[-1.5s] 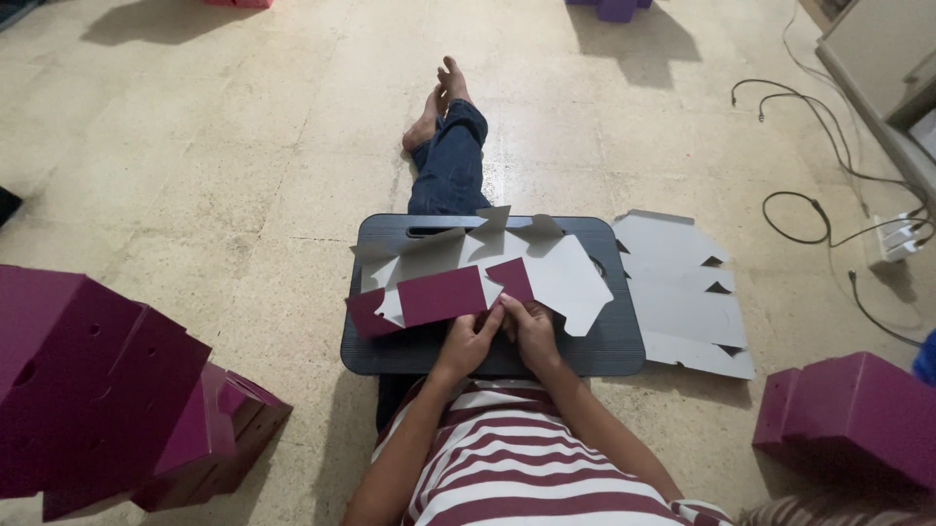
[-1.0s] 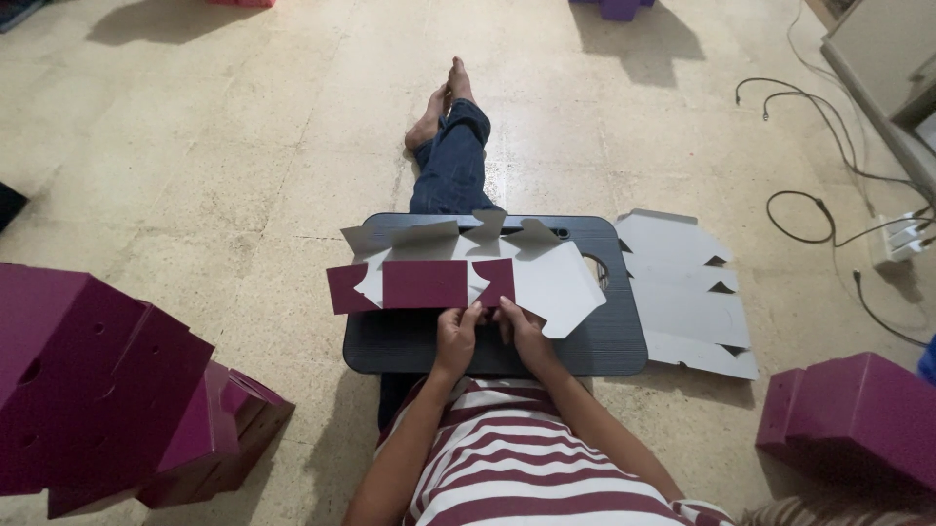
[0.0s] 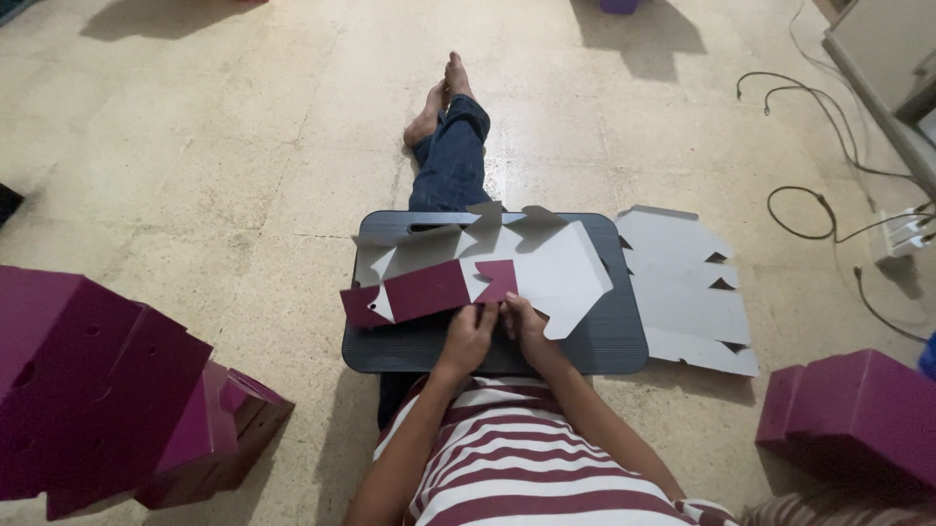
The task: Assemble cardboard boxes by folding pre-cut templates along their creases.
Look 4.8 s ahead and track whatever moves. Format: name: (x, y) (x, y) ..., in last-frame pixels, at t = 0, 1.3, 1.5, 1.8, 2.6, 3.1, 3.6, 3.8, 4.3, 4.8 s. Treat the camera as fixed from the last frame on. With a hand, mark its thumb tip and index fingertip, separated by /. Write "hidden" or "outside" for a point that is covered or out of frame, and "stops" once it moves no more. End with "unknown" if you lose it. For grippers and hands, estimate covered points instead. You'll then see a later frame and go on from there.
maroon and white cardboard box template: (475, 273) (474, 269) (478, 268) (496, 261) (480, 263) (482, 261) (471, 258) stops
left hand: (493, 300)/(497, 322) (491, 301)/(498, 326) (511, 303)/(510, 326) (549, 297)/(547, 316) (526, 296)/(528, 317) (534, 297)/(537, 320) (519, 290)/(523, 319) (525, 288)/(531, 325) (522, 287)/(527, 325) (525, 288)/(534, 319)
right hand: (510, 288)/(500, 307) (531, 305)/(524, 315) (540, 300)/(537, 314) (550, 297)/(548, 313) (550, 295)/(533, 312) (550, 296)/(537, 318) (552, 292)/(539, 312) (553, 293)/(542, 314) (553, 290)/(540, 314) (563, 286)/(544, 315)

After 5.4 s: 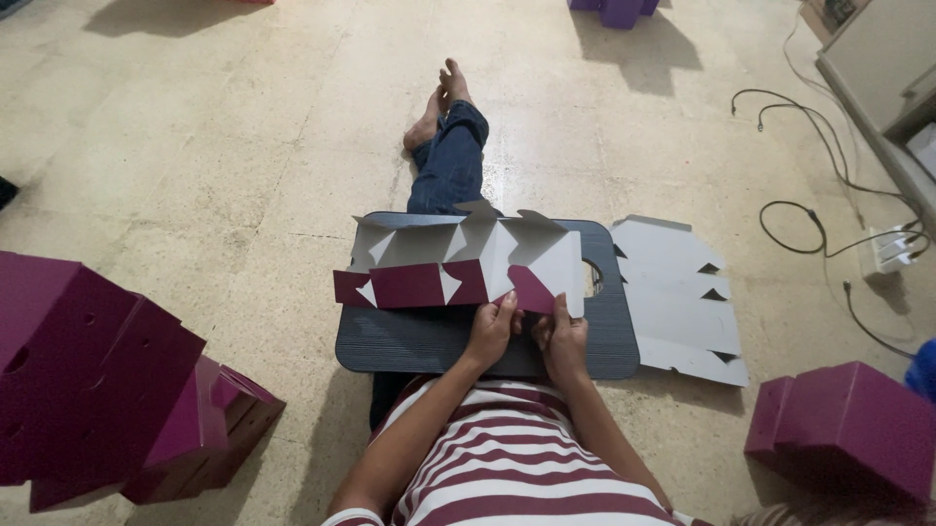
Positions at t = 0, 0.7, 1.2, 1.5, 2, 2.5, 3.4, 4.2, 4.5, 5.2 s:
maroon and white cardboard box template: (465, 264) (466, 263) (466, 264) (461, 260) (466, 263) (464, 261) (497, 237) (493, 243) (492, 244) (483, 238)
left hand: (514, 294)/(525, 324) (513, 290)/(527, 321) (512, 294)/(525, 321) (506, 291)/(523, 320) (497, 288)/(519, 315) (492, 282)/(518, 311) (551, 325)/(541, 334) (534, 314)/(523, 338) (527, 312)/(518, 344) (516, 308)/(512, 338)
right hand: (562, 296)/(543, 324) (574, 296)/(545, 323) (595, 303)/(554, 312) (569, 298)/(543, 322) (574, 301)/(548, 309) (559, 299)/(551, 312) (550, 306)/(534, 323) (555, 298)/(553, 316) (551, 296)/(550, 312) (556, 268)/(559, 275)

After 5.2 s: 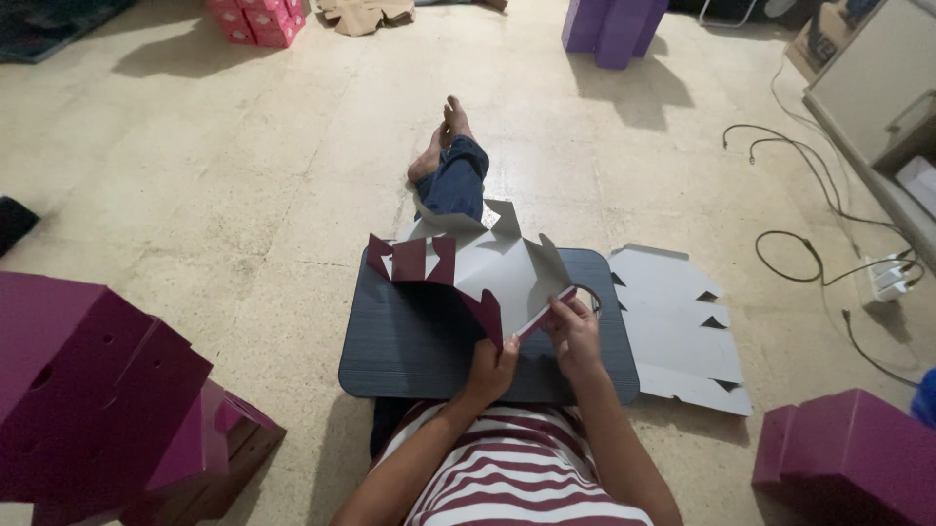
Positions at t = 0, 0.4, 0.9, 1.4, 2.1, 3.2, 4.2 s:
maroon and white cardboard box template: (480, 266) (478, 270) (474, 293) (483, 294) (507, 298) (488, 293) (492, 337)
left hand: (512, 334)/(508, 365) (518, 336)/(508, 368) (558, 379)/(533, 398) (488, 321)/(481, 304) (475, 317)/(482, 317) (491, 307)/(476, 286) (531, 358)/(499, 315)
right hand: (551, 295)/(554, 302) (566, 292)/(564, 289) (574, 288)/(582, 290) (589, 286)/(592, 286) (614, 268)/(617, 260) (569, 379)/(560, 360) (664, 317)/(652, 326)

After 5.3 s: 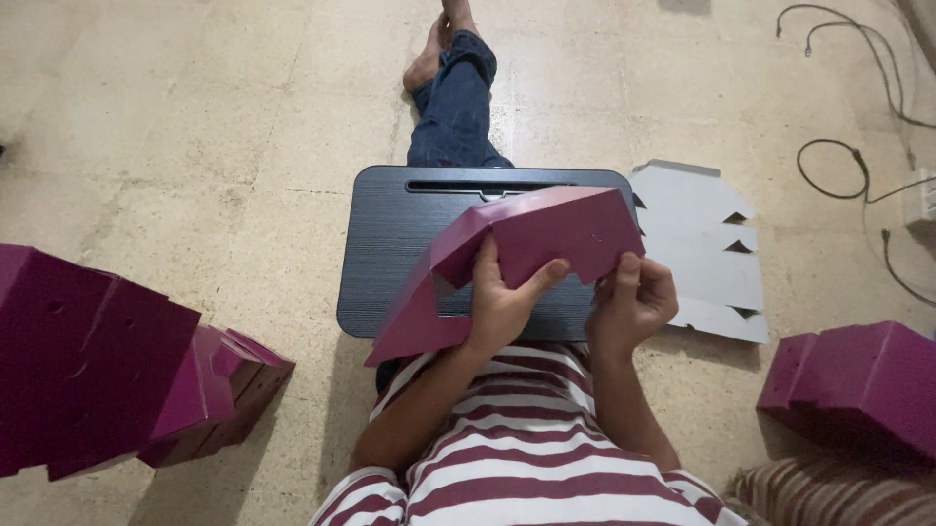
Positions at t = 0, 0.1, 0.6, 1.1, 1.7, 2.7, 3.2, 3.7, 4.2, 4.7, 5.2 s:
maroon and white cardboard box template: (505, 251) (504, 252) (513, 254) (514, 260) (472, 271) (461, 232) (484, 221) (476, 254) (477, 255) (475, 256) (466, 256)
left hand: (573, 263)/(535, 230) (577, 264)/(538, 230) (583, 267)/(548, 232) (581, 269)/(558, 249) (546, 239)/(535, 231) (514, 251)/(514, 224) (512, 235)/(514, 231) (521, 228)/(523, 225) (511, 224)/(523, 216) (515, 221)/(527, 215) (519, 234)/(533, 224)
right hand: (629, 256)/(621, 265) (626, 255)/(620, 268) (606, 256)/(589, 270) (589, 265)/(576, 269) (605, 310)/(600, 314) (554, 255)/(551, 228) (616, 225)/(618, 218) (612, 216)/(603, 210) (559, 205)/(584, 187) (546, 218)/(562, 194) (539, 241)/(538, 224)

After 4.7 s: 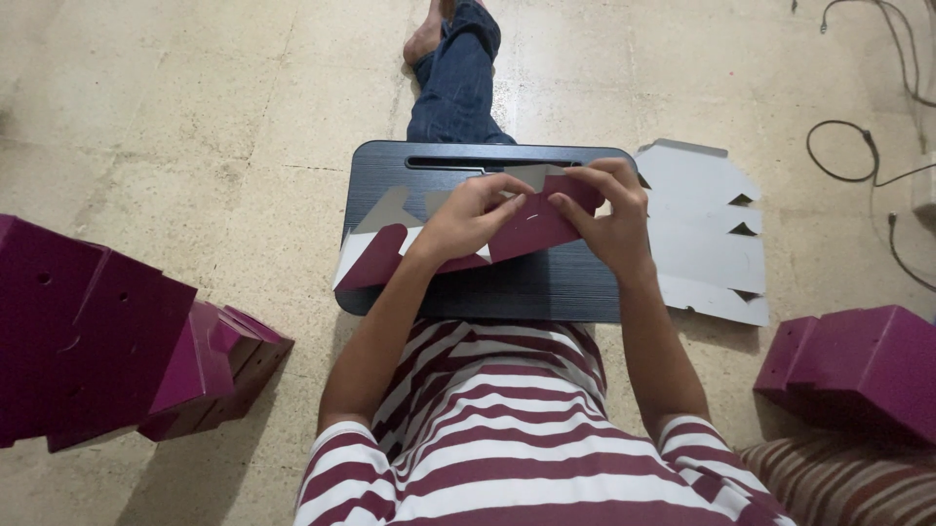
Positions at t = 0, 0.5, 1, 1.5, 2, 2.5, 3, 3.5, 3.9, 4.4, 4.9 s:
maroon and white cardboard box template: (480, 229) (470, 229) (465, 241) (460, 244) (449, 241) (441, 228) (491, 161) (563, 161) (592, 186) (591, 182) (541, 205)
left hand: (522, 194)/(534, 187) (526, 207)/(539, 197) (526, 273)/(546, 265) (517, 285)/(540, 279) (568, 348)/(577, 328) (575, 369)/(585, 362) (563, 326)/(566, 281) (473, 263)/(502, 202) (484, 224)/(494, 188) (469, 193)/(494, 181) (495, 206)/(507, 175)
right hand: (553, 191)/(570, 166) (546, 215)/(545, 196) (561, 184)/(565, 165) (520, 184)/(508, 174) (444, 281)/(435, 253) (433, 260)/(420, 257) (566, 115)/(568, 101) (632, 166)/(642, 159) (613, 225)/(629, 223) (596, 230)/(629, 221) (563, 242)/(574, 236)

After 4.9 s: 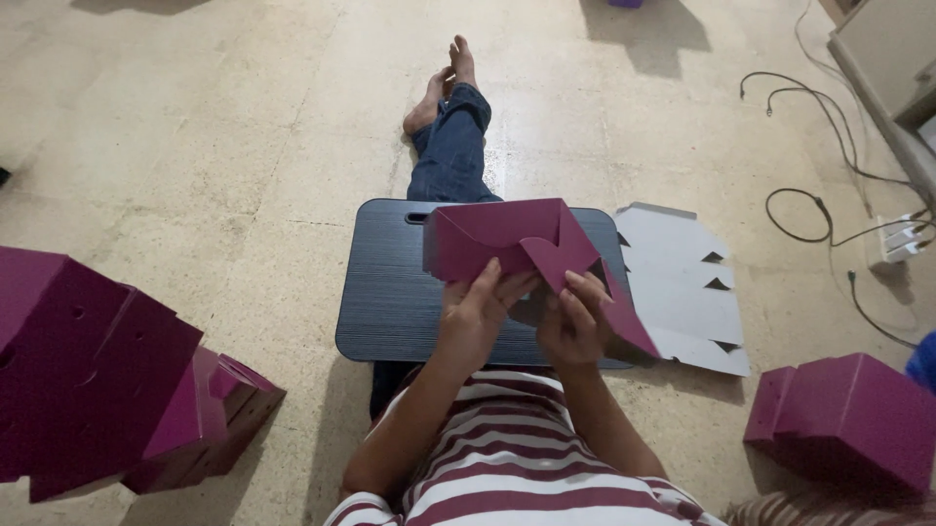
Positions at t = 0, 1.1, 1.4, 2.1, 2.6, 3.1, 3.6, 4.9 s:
maroon and white cardboard box template: (534, 263) (545, 274) (549, 272) (538, 268) (534, 267) (518, 258) (539, 250) (519, 226)
left hand: (492, 264)/(503, 237) (515, 285)/(521, 250) (521, 280)/(541, 269) (504, 262)/(527, 253) (487, 262)/(513, 258) (498, 265)/(519, 257) (514, 341)/(514, 316) (470, 286)/(477, 284)
right hand: (554, 297)/(564, 291) (555, 295)/(544, 294) (549, 287)/(533, 290) (531, 279)/(528, 276) (514, 277)/(524, 270) (520, 244)/(512, 236) (517, 201)/(503, 202) (531, 286)/(526, 277)

